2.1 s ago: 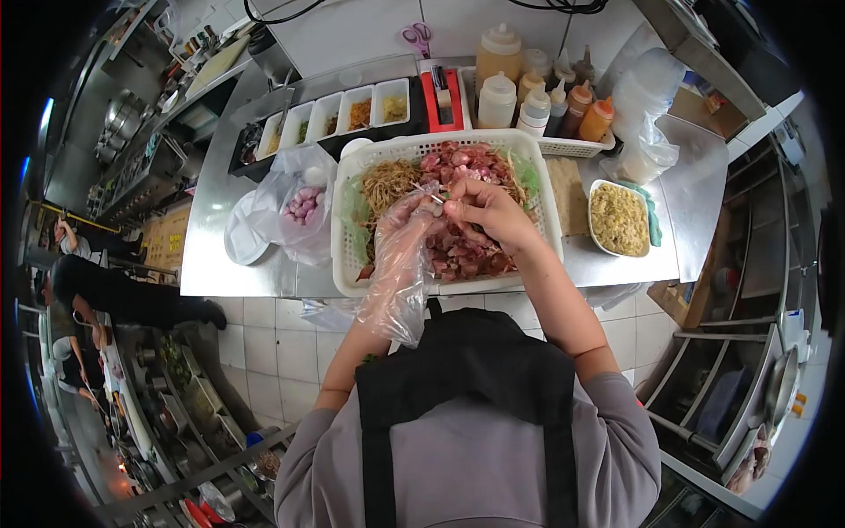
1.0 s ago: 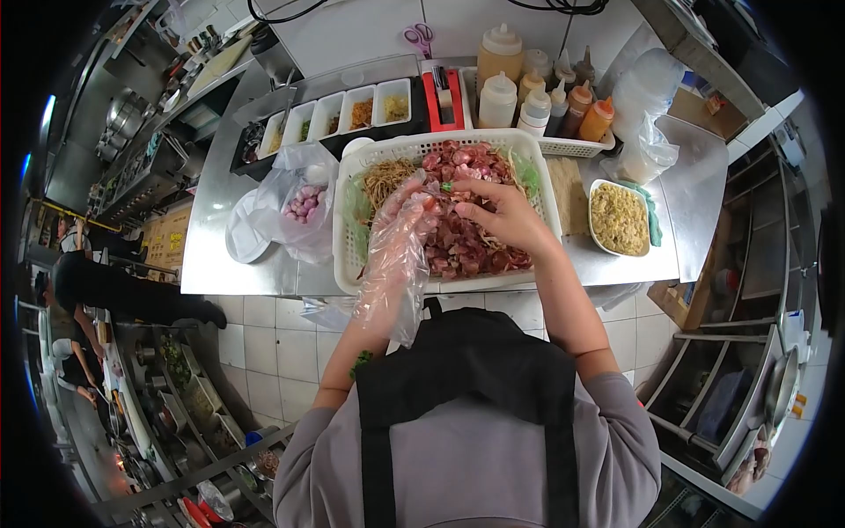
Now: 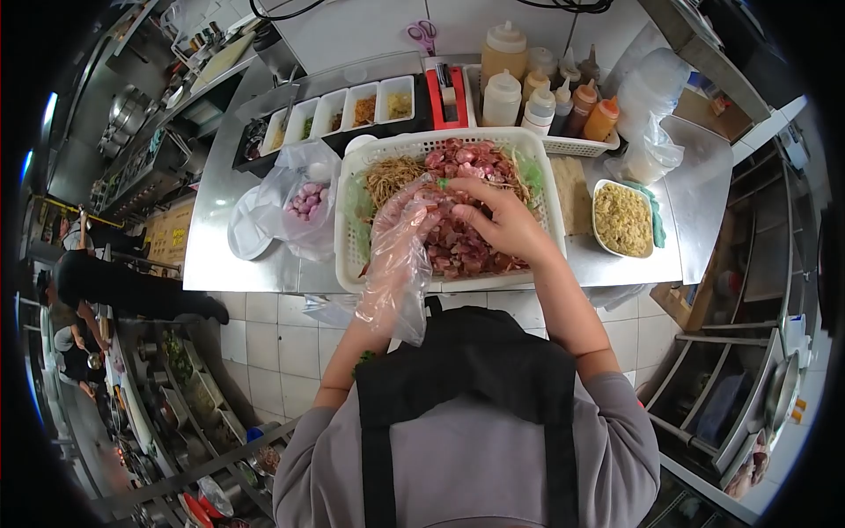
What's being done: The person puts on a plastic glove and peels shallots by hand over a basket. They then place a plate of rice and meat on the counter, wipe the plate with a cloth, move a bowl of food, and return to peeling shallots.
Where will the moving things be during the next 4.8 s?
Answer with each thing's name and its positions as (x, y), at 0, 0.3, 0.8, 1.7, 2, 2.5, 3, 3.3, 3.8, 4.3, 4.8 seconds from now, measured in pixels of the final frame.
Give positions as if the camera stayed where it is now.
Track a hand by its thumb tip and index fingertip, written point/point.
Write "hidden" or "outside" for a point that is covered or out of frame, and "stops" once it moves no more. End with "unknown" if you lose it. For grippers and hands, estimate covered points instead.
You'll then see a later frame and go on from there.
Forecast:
left hand: (424, 204)/(423, 184) (423, 206)/(423, 187) (427, 205)/(424, 184) (431, 211)/(423, 188) (440, 216)/(431, 192) (436, 216)/(429, 191) (435, 212)/(428, 189) (435, 217)/(425, 189) (445, 215)/(436, 191) (438, 217)/(434, 201) (435, 214)/(426, 191)
right hand: (460, 209)/(450, 188) (452, 214)/(441, 194) (454, 214)/(446, 191) (455, 217)/(445, 194) (464, 207)/(455, 188) (458, 219)/(446, 198) (467, 201)/(460, 184) (464, 220)/(456, 192) (465, 211)/(461, 190) (454, 222)/(449, 197) (468, 201)/(467, 184)

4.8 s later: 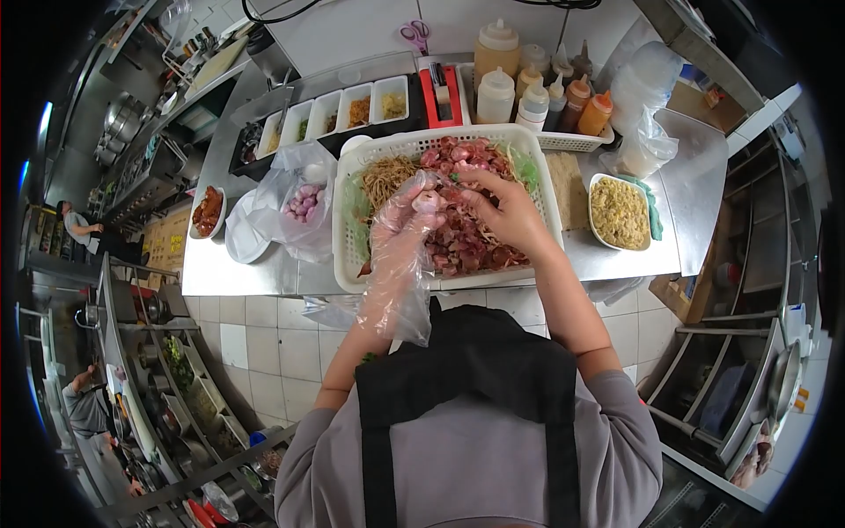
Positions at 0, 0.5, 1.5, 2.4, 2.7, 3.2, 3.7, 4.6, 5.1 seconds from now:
small green paring knife: (456, 177) (433, 195) (447, 181) (438, 194) (433, 192) (427, 192) (450, 176) (442, 191) (438, 201)
left hand: (432, 211)/(423, 189) (428, 213)/(419, 189) (416, 206)/(411, 183) (414, 210)/(413, 190) (419, 207)/(420, 189) (413, 207)/(420, 186) (417, 206)/(425, 189) (423, 213)/(428, 197) (427, 216)/(430, 194)
right hand: (464, 198)/(463, 181) (448, 222)/(441, 198) (457, 211)/(452, 188) (455, 224)/(447, 197) (448, 215)/(440, 195) (439, 220)/(434, 195) (456, 199)/(454, 180) (450, 211)/(448, 196) (456, 228)/(446, 206)

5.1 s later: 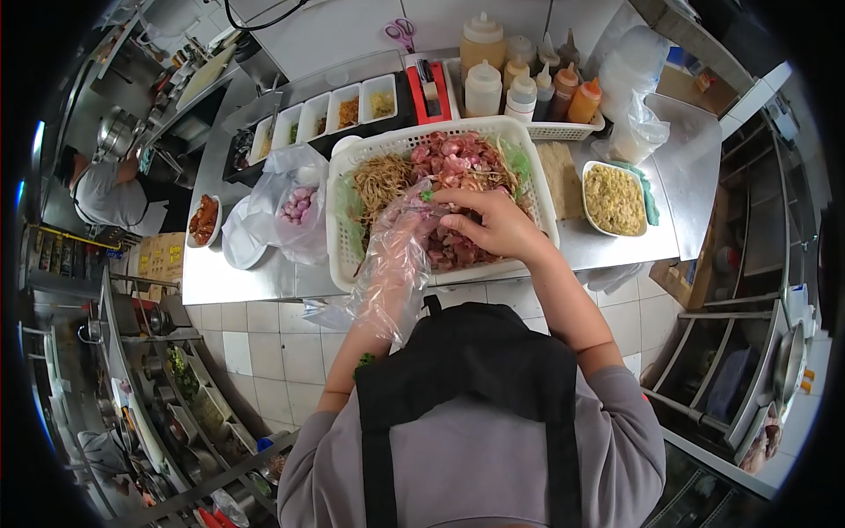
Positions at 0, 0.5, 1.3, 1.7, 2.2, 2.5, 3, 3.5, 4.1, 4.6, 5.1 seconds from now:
small purple shallot: (419, 209) (424, 204) (417, 208) (427, 212) (429, 221) (434, 225) (412, 201) (412, 200) (420, 202) stops
small green paring knife: (428, 195) (450, 175) (423, 193) (439, 182) (439, 203) (444, 204) (436, 191) (424, 192) (439, 182) (427, 187) (428, 190)
left hand: (418, 211)/(420, 189) (420, 209)/(417, 192) (413, 209)/(413, 190) (425, 214)/(420, 189) (434, 221)/(429, 197) (439, 221)/(435, 196) (416, 204)/(410, 187) (416, 204)/(411, 189) (420, 205)/(414, 186) (412, 204)/(409, 192) (411, 207)/(410, 195)
right hand: (447, 221)/(436, 200) (461, 198)/(456, 174) (437, 217)/(431, 198) (446, 202)/(444, 194) (456, 228)/(448, 206) (454, 223)/(452, 209) (439, 210)/(440, 199) (438, 219)/(431, 195) (450, 200)/(446, 181) (437, 211)/(432, 190) (436, 209)/(432, 194)

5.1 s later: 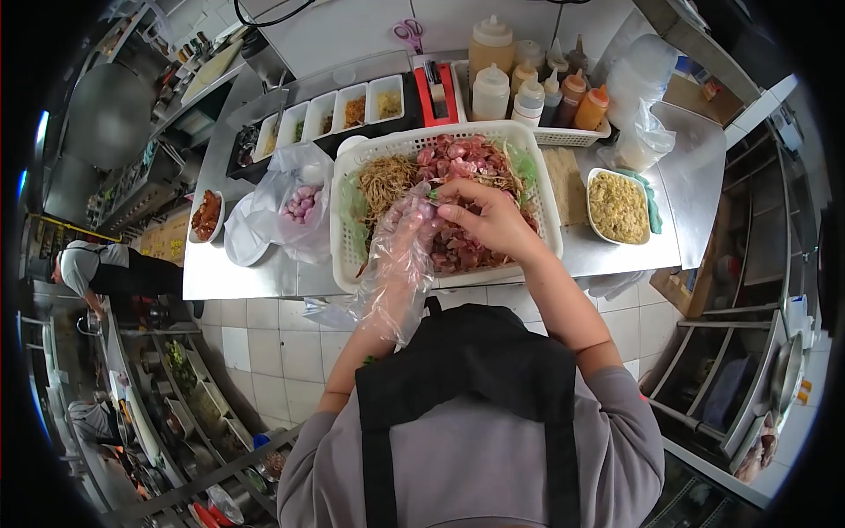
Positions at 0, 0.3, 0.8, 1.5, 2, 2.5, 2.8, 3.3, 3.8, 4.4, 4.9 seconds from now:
small green paring knife: (434, 194) (454, 174) (437, 198) (435, 195) (447, 188) (440, 196) (451, 187) (438, 201) (441, 198) (443, 195) (450, 200)
right hand: (442, 213)/(438, 198) (458, 195)/(458, 180) (452, 228)/(443, 202) (451, 223)/(444, 198) (451, 207)/(454, 195) (455, 221)/(446, 199) (464, 209)/(457, 190) (453, 223)/(445, 203) (456, 223)/(448, 199) (452, 216)/(446, 196) (445, 224)/(451, 197)

